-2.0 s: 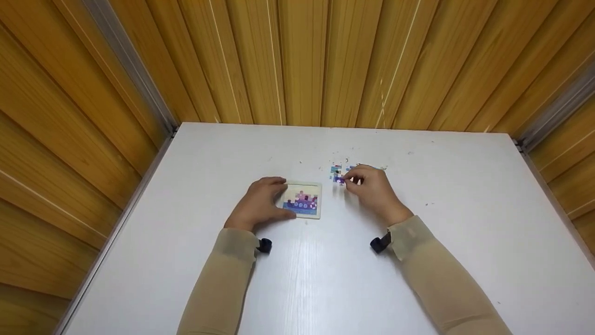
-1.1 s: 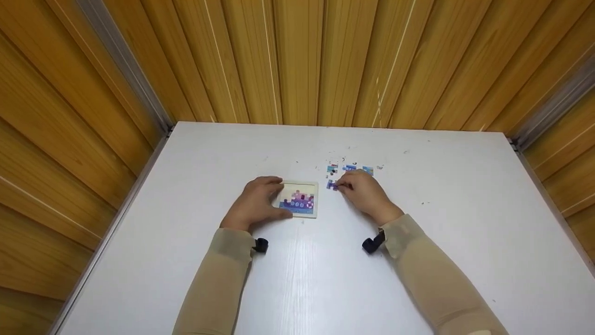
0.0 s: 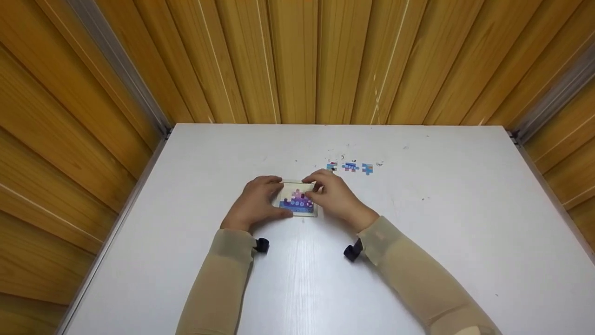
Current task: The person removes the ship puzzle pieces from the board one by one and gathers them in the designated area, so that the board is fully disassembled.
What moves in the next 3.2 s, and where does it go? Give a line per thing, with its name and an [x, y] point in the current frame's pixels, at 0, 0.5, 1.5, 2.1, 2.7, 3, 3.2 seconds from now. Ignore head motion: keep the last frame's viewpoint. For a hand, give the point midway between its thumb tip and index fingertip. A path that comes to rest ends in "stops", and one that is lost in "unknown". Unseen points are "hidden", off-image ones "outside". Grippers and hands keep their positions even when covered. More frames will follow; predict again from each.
right hand: [309, 190] [303, 199] [303, 199] [303, 198] [303, 202] [303, 199] [306, 194]

